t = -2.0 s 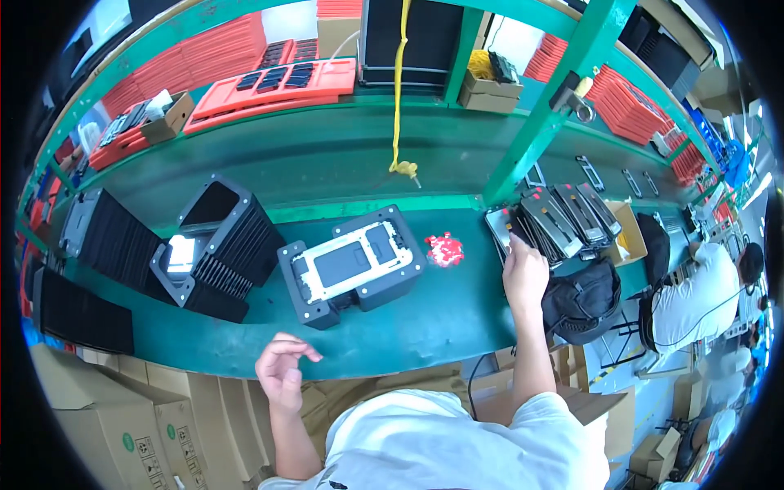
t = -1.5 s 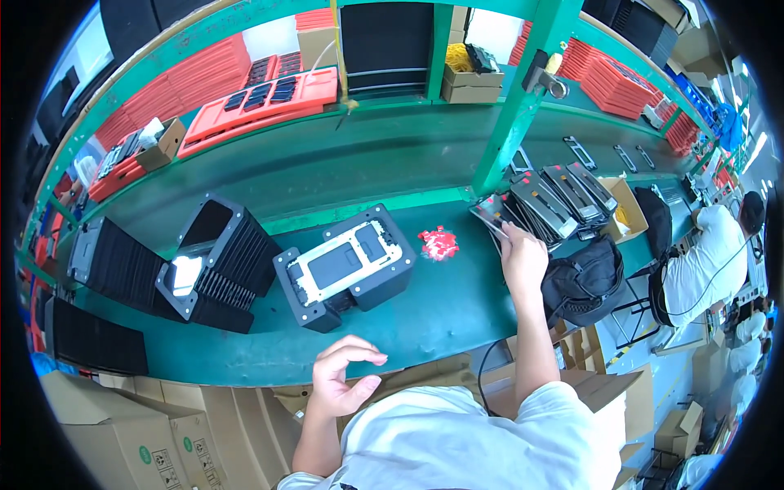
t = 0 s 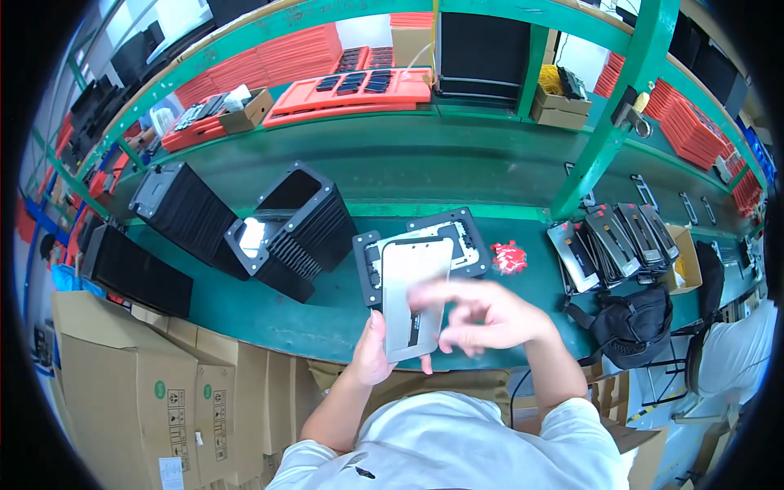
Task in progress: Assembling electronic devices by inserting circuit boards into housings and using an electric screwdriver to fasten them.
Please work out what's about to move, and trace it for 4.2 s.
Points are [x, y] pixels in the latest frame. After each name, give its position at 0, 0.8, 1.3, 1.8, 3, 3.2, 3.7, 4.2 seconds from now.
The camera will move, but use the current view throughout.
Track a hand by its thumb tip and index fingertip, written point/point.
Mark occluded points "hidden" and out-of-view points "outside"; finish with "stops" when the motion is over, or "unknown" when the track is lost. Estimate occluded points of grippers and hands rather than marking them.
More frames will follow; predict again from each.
black plastic jig tray: [423, 255] [423, 255] [423, 255] [423, 255] [424, 255] [425, 247] [282, 211] [282, 209]
phone screen panel with silver back: [414, 298] [438, 235] [435, 249] [431, 251] [419, 255] [420, 245] [282, 208] [280, 205]
thin metal tool on yellow cord: [431, 81] [431, 81] [431, 81] [431, 81] [409, 322] [409, 305] [507, 254] [461, 102]
left hand: [367, 311]/[427, 280] [423, 265]/[408, 205] [424, 279]/[409, 213] [418, 275]/[407, 213] [395, 312]/[394, 249] [390, 300]/[390, 242] [266, 266]/[249, 219] [403, 301]/[377, 237]
right hand: [444, 327]/[428, 326] [490, 203]/[495, 207] [467, 243]/[494, 258] [467, 246]/[497, 259] [397, 345]/[421, 332] [387, 325]/[416, 317] [468, 272]/[503, 266] [488, 183]/[497, 164]

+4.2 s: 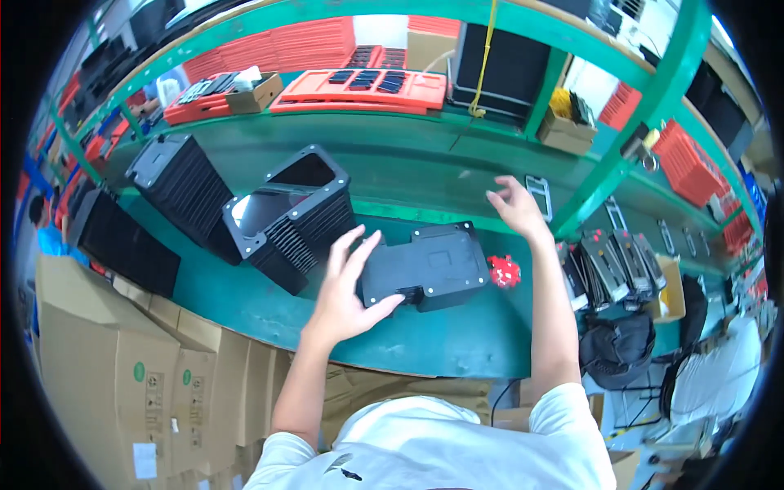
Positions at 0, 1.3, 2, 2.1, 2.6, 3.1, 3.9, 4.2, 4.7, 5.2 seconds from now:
silver phone mid-frame: [538, 197] [416, 265] [440, 264] stops
phone screen panel with silver back: hidden hidden [556, 260] [558, 254] [549, 256] [544, 257] [532, 274] [454, 339] [441, 345] [415, 295]
phone screen panel with silver back: hidden hidden hidden hidden hidden [542, 291] [566, 286] stops
left hand: [398, 307]/[378, 240] [403, 315]/[357, 233] [336, 359]/[340, 322] [352, 380]/[364, 340] [456, 396]/[459, 331] [446, 395]/[452, 344] [454, 388]/[460, 339] [457, 374]/[444, 318] [434, 373]/[457, 348] [368, 302]/[429, 279]
right hand: [488, 196]/[498, 178] [438, 262]/[451, 261] [553, 280]/[561, 262] [559, 277]/[565, 259] [563, 282]/[566, 263] [561, 277]/[564, 273] [522, 300]/[540, 287] [473, 346]/[481, 325] [508, 302]/[501, 306] [468, 285]/[455, 263]

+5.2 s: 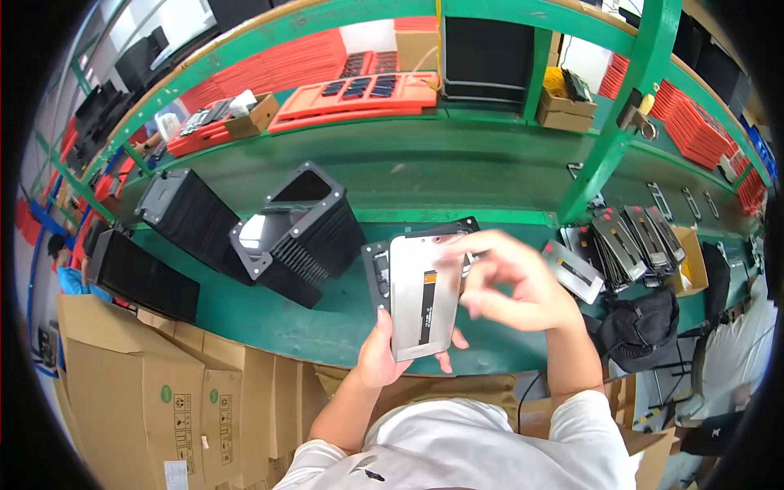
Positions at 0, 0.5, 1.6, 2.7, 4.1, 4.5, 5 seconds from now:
black plastic jig tray: [423, 261] [423, 261] [423, 261] [428, 265] [331, 246] [279, 217] [279, 216]
silver phone mid-frame: [584, 184] [584, 184] [584, 184] [584, 184] [584, 184] [584, 184] [512, 183]
phone screen panel with silver back: [424, 295] [408, 249] [447, 247] [431, 261] [334, 235] [278, 209] [277, 212]
thin metal tool on yellow cord: [437, 86] [437, 86] [437, 86] [437, 86] [507, 230] [513, 227] [423, 117]
left hand: [376, 307]/[438, 279] [395, 282]/[375, 220] [436, 279]/[422, 211] [384, 296]/[377, 253] [340, 299]/[333, 238] [273, 269]/[250, 223] [289, 287]/[238, 270]
right hand: [474, 281]/[458, 260] [499, 222]/[488, 216] [473, 242]/[492, 248] [466, 258]/[497, 267] [518, 228]/[529, 258] [495, 228]/[517, 249] [514, 161]/[511, 151]

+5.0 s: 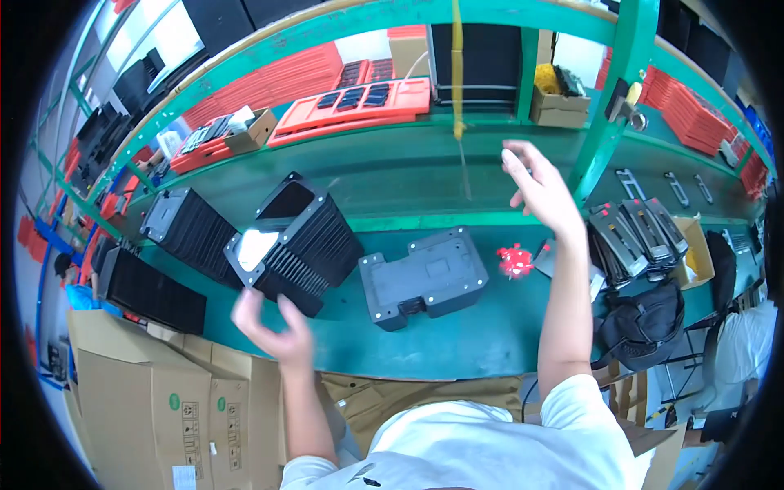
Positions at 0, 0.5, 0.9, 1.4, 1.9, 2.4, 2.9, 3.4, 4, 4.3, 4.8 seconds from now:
silver phone mid-frame: [516, 184] [491, 188] [493, 183] [432, 271] [434, 273] [434, 273] [434, 273] [434, 273] [434, 273] [434, 273] hidden
phone screen panel with silver back: [568, 269] [568, 269] [568, 269] [568, 269] [568, 265] [470, 328] [445, 364] [399, 319] [397, 274] [442, 257] [438, 269]
left hand: [293, 294]/[243, 279] [407, 311]/[386, 255] [414, 316]/[374, 248] [422, 322]/[377, 253] [369, 334]/[356, 299] [476, 398]/[448, 315] [458, 403]/[446, 343] [357, 324]/[420, 302] [391, 306]/[382, 257] [430, 283]/[422, 236] [430, 295]/[422, 246]
right hand: [510, 165]/[508, 155] [502, 173]/[506, 172] [503, 179]/[510, 181] [447, 268]/[458, 260] [541, 261]/[546, 244] [502, 334]/[499, 314] [477, 349]/[474, 347] [493, 285]/[489, 269] [485, 244]/[477, 234] [485, 229]/[495, 230] [465, 259]/[488, 262]

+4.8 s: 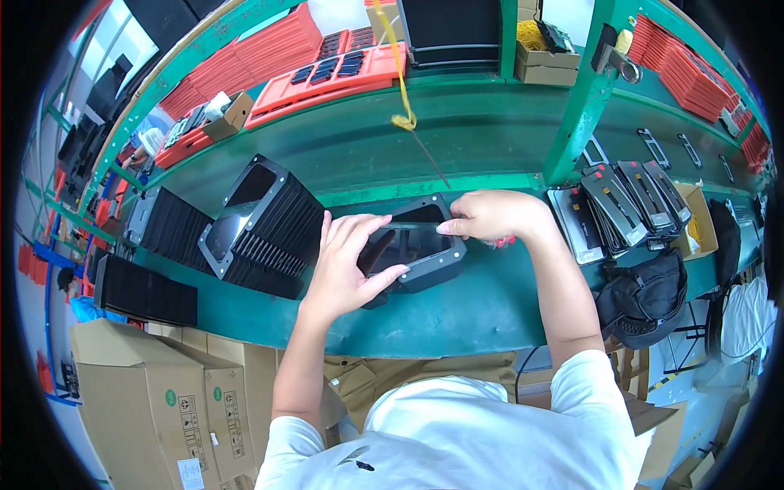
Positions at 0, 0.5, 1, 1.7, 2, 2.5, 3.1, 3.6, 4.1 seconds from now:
black plastic jig tray: [407, 245] [407, 245] [383, 247] [405, 250] [403, 247] [406, 244] [240, 211] stops
silver phone mid-frame: [594, 152] [594, 152] [594, 152] [594, 152] [594, 152] [594, 152] [594, 152] [594, 152] [456, 141]
phone screen panel with silver back: [405, 243] [406, 243] [391, 246] [401, 247] [393, 249] [398, 244] [237, 207] stops
thin metal tool on yellow cord: [410, 131] [410, 131] [410, 131] [383, 396] [383, 343] [375, 311] [428, 173] [325, 93] [325, 93]
left hand: [401, 270]/[388, 219] [386, 269]/[371, 215] [347, 281]/[351, 237] [372, 283]/[371, 238] [369, 297]/[371, 243] [373, 298]/[373, 237] [244, 266]/[217, 220] [336, 306]/[309, 258] [388, 290]/[337, 228]
right hand: [438, 228]/[466, 228] [439, 232]/[472, 237] [435, 155]/[456, 141] [335, 454]/[358, 408] [379, 357]/[395, 340] [368, 328]/[383, 319] [451, 161]/[434, 178] [470, 131]/[476, 120] [476, 131]/[483, 119]

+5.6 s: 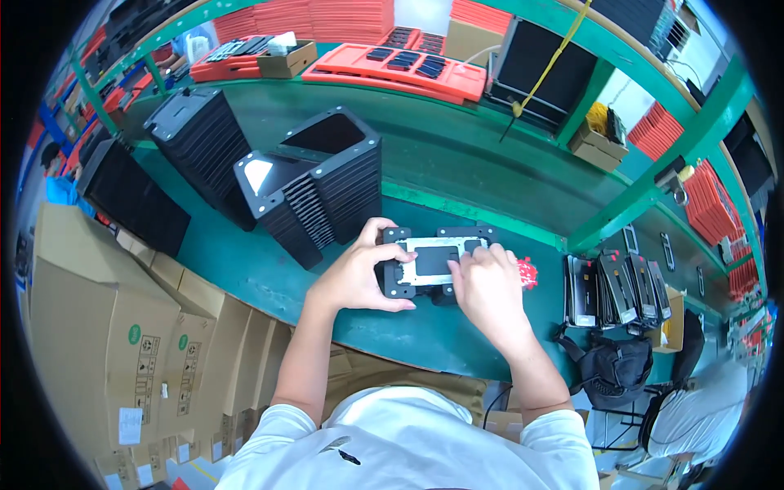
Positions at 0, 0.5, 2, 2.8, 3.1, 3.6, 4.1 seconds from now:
silver phone mid-frame: [441, 261] [460, 264] [460, 264] [460, 264] [460, 264] hidden hidden
phone screen panel with silver back: [579, 290] [576, 282] [439, 318] [448, 256] [465, 249] [464, 261] [461, 258]
left hand: [404, 310]/[410, 258] [326, 348]/[344, 311] [397, 319]/[451, 298] [419, 287]/[412, 227] [438, 272]/[437, 217] [430, 280]/[437, 227] [425, 280]/[432, 233]
right hand: [454, 267]/[465, 263] [563, 305]/[576, 296] [525, 273]/[531, 276] [516, 229]/[501, 223] [499, 233]/[488, 214] [475, 254]/[475, 222] [472, 254]/[475, 222]

